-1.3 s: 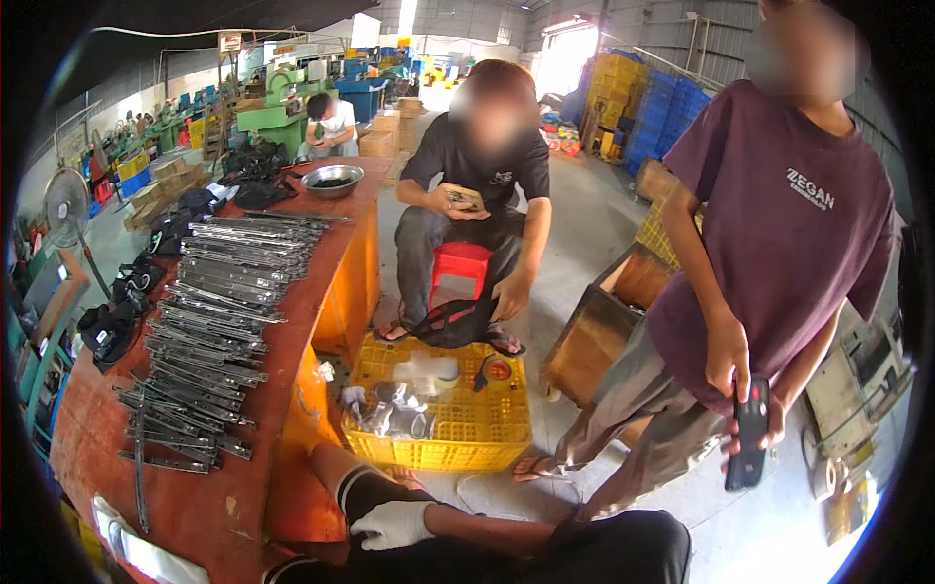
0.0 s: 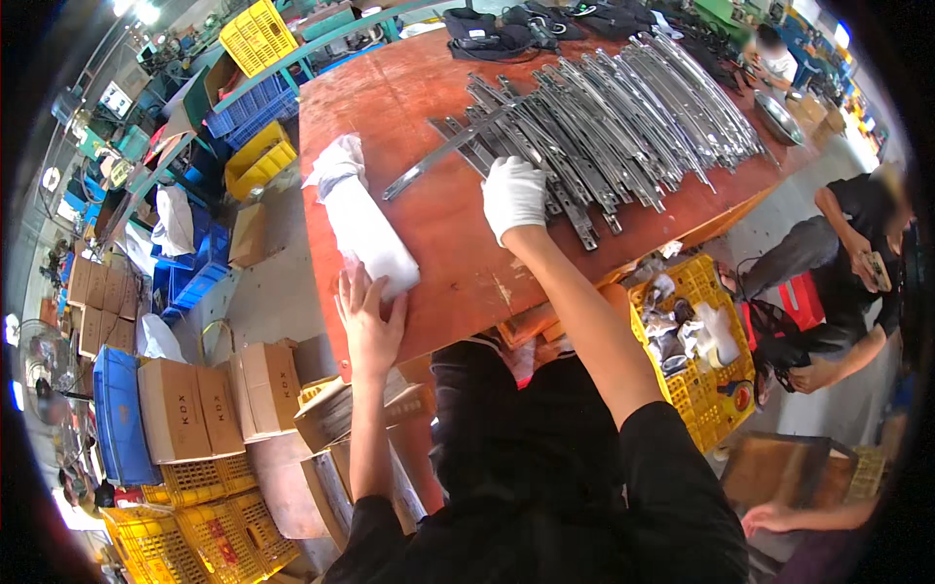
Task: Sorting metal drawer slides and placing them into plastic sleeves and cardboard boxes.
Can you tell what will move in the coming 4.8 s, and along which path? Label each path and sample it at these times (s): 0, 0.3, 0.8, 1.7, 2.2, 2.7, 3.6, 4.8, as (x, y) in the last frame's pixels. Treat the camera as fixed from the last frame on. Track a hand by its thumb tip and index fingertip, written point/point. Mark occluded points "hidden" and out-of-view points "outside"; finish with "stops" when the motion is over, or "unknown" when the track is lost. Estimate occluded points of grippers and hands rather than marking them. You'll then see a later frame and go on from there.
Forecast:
metal drawer slide: (446, 149) (444, 150) (427, 149) (468, 176) (472, 206) (571, 200) (469, 185) (452, 280)
left hand: (399, 298)/(383, 277) (400, 289)/(398, 282) (400, 294)/(394, 277) (382, 296)/(367, 273) (370, 293)/(362, 279) (378, 274)/(371, 253) (357, 285)/(352, 269) (368, 263)/(362, 245)
right hand: (489, 185)/(507, 172) (447, 136)/(476, 145) (447, 127)/(442, 118) (454, 170)/(454, 169) (446, 210)/(450, 208) (529, 196)/(535, 199) (454, 200)/(458, 195) (449, 310)/(456, 289)

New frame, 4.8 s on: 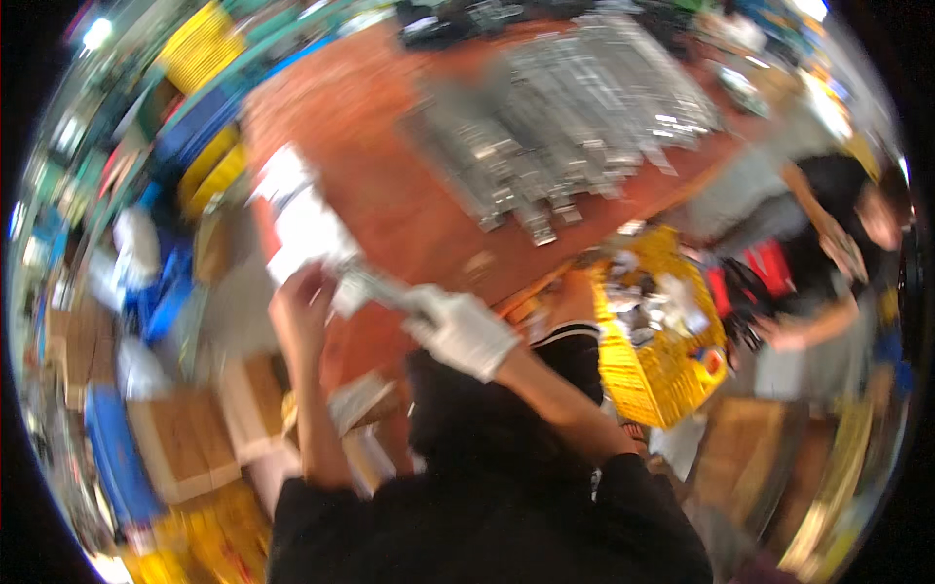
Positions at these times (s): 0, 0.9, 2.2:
metal drawer slide: (406, 299) (382, 301) (426, 349)
clear plastic sleeve: (314, 241) (288, 279) (300, 322)
left hand: (327, 286)/(319, 268) (331, 302)/(328, 289) (387, 375)/(377, 376)
right hand: (409, 325)/(413, 302) (414, 316)/(402, 285) (423, 366)/(411, 351)

